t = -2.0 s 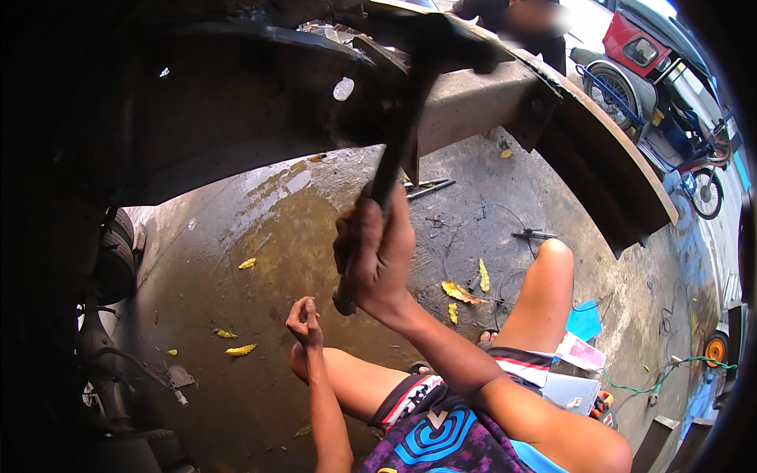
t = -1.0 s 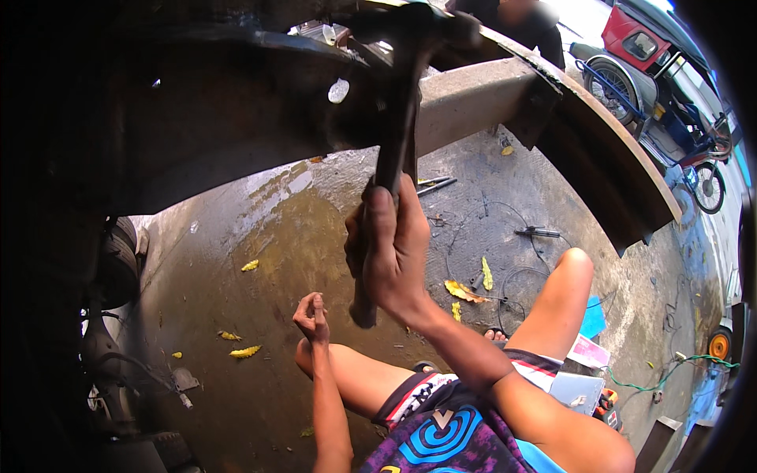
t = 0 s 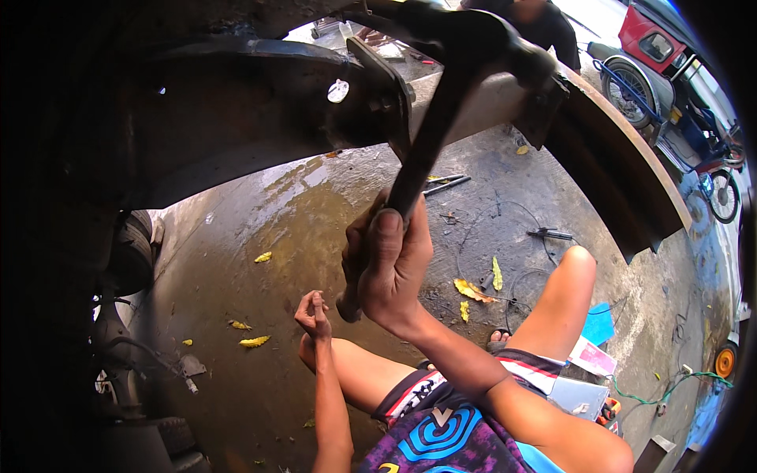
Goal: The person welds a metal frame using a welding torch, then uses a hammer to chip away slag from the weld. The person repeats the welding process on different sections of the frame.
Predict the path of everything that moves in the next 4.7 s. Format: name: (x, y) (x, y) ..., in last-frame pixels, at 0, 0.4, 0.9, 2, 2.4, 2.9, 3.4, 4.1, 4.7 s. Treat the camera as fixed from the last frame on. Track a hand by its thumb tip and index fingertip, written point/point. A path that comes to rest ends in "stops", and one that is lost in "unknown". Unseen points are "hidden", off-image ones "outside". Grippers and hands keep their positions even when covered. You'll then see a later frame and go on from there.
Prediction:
ball-peen hammer: (416, 166) (396, 165) (393, 160) (483, 136) (468, 139) (462, 141) (460, 156) (475, 160) (464, 179)
left hand: (315, 292)/(319, 291) (268, 306)/(280, 296) (332, 348)/(332, 298) (353, 292)/(365, 292) (331, 300)/(344, 295) (338, 302)/(349, 295) (346, 307)/(356, 303) outside (723, 233)/(728, 198)
right hand: (373, 206)/(365, 213) (366, 211)/(370, 208) (382, 184)/(389, 181) (478, 183)/(489, 111) (485, 177)/(478, 108) (469, 177)/(463, 105) (464, 183)/(466, 127) (479, 206)/(479, 150) (480, 221)/(469, 173)

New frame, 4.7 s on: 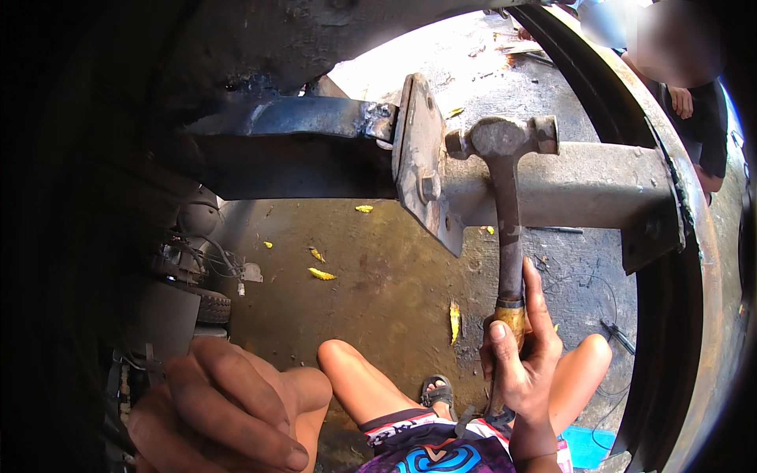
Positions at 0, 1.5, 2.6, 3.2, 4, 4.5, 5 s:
ball-peen hammer: (510, 272) (498, 237) (488, 342) (557, 332) (535, 336) (562, 312) (573, 304)
left hand: outside (178, 441)/(155, 391) (240, 411)/(259, 369) (220, 393)/(238, 389) (331, 404)/(386, 371) (487, 336)/(493, 335) (505, 341)/(508, 338)
right hand: (492, 327)/(522, 267) (483, 312)/(514, 226) (480, 350)/(491, 339) (550, 347)/(560, 328) (515, 337)/(529, 329) (544, 319)/(555, 315) (650, 363)/(656, 357)

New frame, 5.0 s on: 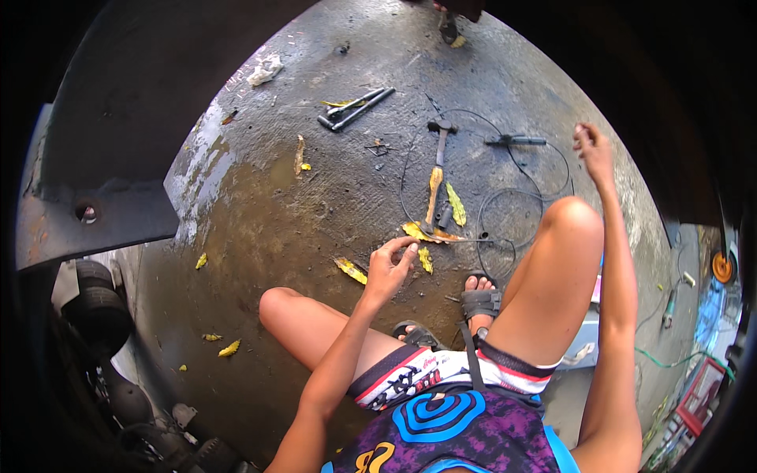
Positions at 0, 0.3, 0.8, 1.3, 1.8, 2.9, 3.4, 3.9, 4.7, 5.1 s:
black welding electrode holder: (516, 141) (516, 141) (509, 158) (613, 210) (550, 185) (449, 112) (383, 222) (371, 227) (399, 170) (406, 162)
thin welding rod: hidden hidden hidden hidden hidden (581, 202) (435, 144) (368, 192) (283, 246) (273, 228)
left hand: (415, 248)/(416, 243) (418, 258)/(417, 253) (414, 256)/(424, 250) (641, 238)/(618, 207) (564, 197)/(553, 201) (472, 100)/(468, 100) (403, 213)/(402, 169) (389, 231)/(372, 185) (284, 241)/(281, 233) (280, 233)/(272, 219)
right hand: (574, 135)/(574, 127) (537, 150)/(529, 128) (515, 169)/(523, 158) (593, 224)/(604, 208) (571, 245)/(572, 242) (591, 186)/(594, 182) (481, 223)/(477, 227) (410, 255)/(407, 230) (403, 192)/(404, 156) (416, 176)/(409, 164)

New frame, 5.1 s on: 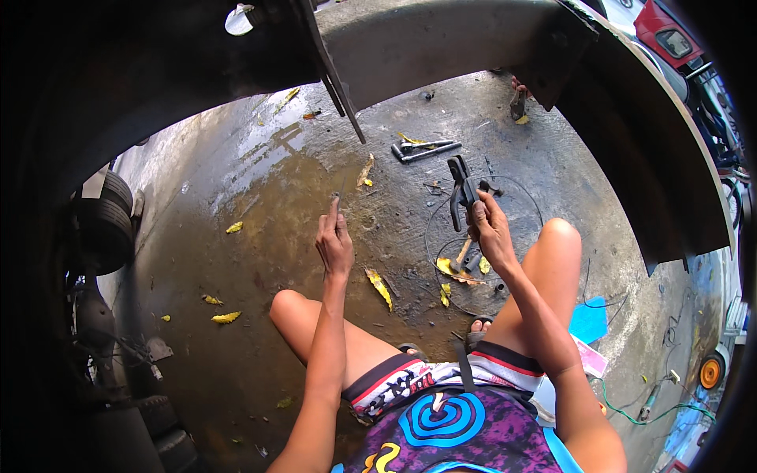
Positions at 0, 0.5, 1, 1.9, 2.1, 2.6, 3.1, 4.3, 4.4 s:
black welding electrode holder: (465, 195) (464, 202) (477, 193) (457, 221) (451, 228) (450, 230) (456, 227) (487, 196) (499, 188)
thin welding rod: (335, 210) (359, 220) (390, 221) (402, 215) (405, 220) (404, 224) (401, 224) (447, 228) hidden
left hand: (339, 217)/(336, 204) (361, 229)/(359, 214) (382, 242)/(385, 236) (367, 228)/(376, 237) (371, 229)/(379, 241) (373, 231)/(383, 241) (367, 230)/(375, 239) (388, 244)/(383, 235) (405, 247)/(400, 239)
right hand: (471, 206)/(467, 197) (445, 229)/(467, 212) (457, 213)/(475, 203) (465, 247)/(470, 229) (463, 253)/(465, 235) (462, 257)/(464, 239) (468, 254)/(469, 235) (483, 226)/(494, 211) (490, 216)/(504, 204)

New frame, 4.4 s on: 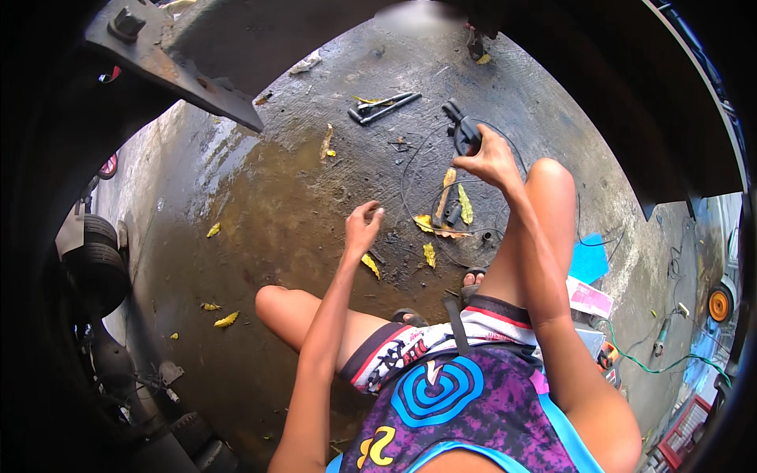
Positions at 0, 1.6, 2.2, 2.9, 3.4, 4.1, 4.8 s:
black welding electrode holder: (465, 130) (600, 327) (502, 400) (503, 388) (497, 394) (506, 390) (500, 390)
thin welding rod: hidden (534, 190) (543, 354) (548, 344) (536, 361) (543, 353) (540, 343)
left hand: (379, 208)/(373, 201) (506, 174)/(508, 170) (541, 342)/(544, 348) (541, 334)/(556, 334) (542, 343)/(556, 339) (551, 332)/(567, 326) (564, 281)/(561, 279)
right hand: (459, 162)/(473, 147) (615, 323)/(610, 320) (506, 395)/(499, 394) (505, 379)/(501, 379) (507, 385)/(494, 386) (515, 378)/(498, 385) (511, 379)/(494, 383)

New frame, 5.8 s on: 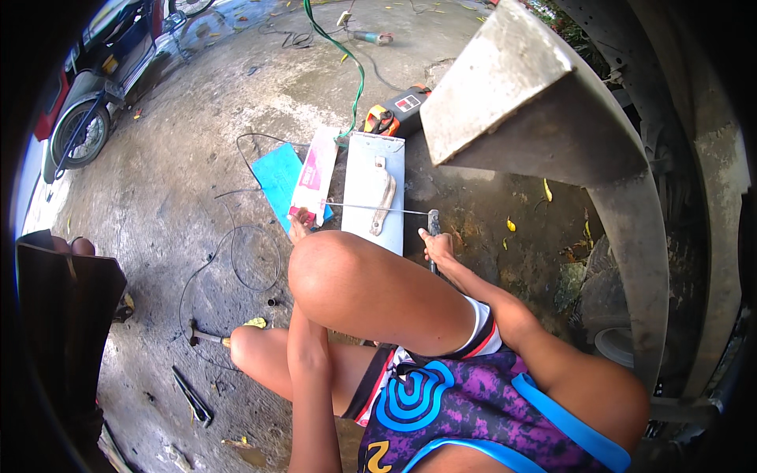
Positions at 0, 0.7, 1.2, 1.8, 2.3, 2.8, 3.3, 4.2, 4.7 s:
black welding electrode holder: (434, 236) (430, 232) (434, 232) (432, 229) (430, 227) (432, 227) (394, 194) (385, 213) (234, 199)
thin welding rod: (375, 208) (371, 207) (374, 207) (373, 207) (373, 207) (379, 193) (311, 177) (303, 214) (213, 207)
left hand: (293, 213)/(299, 212) (293, 213)/(299, 212) (290, 216)/(297, 215) (287, 218)/(295, 218) (286, 220)/(294, 219) (277, 222)/(287, 220) (209, 276)/(215, 266) (190, 370)/(193, 368) (182, 343)/(182, 337)
right hand: (419, 229)/(427, 248) (416, 225)/(425, 244) (420, 227)/(427, 245) (419, 220)/(425, 238) (416, 219)/(426, 237) (418, 221)/(423, 233) (384, 213)/(385, 198) (364, 219)/(380, 209) (228, 225)/(245, 197)

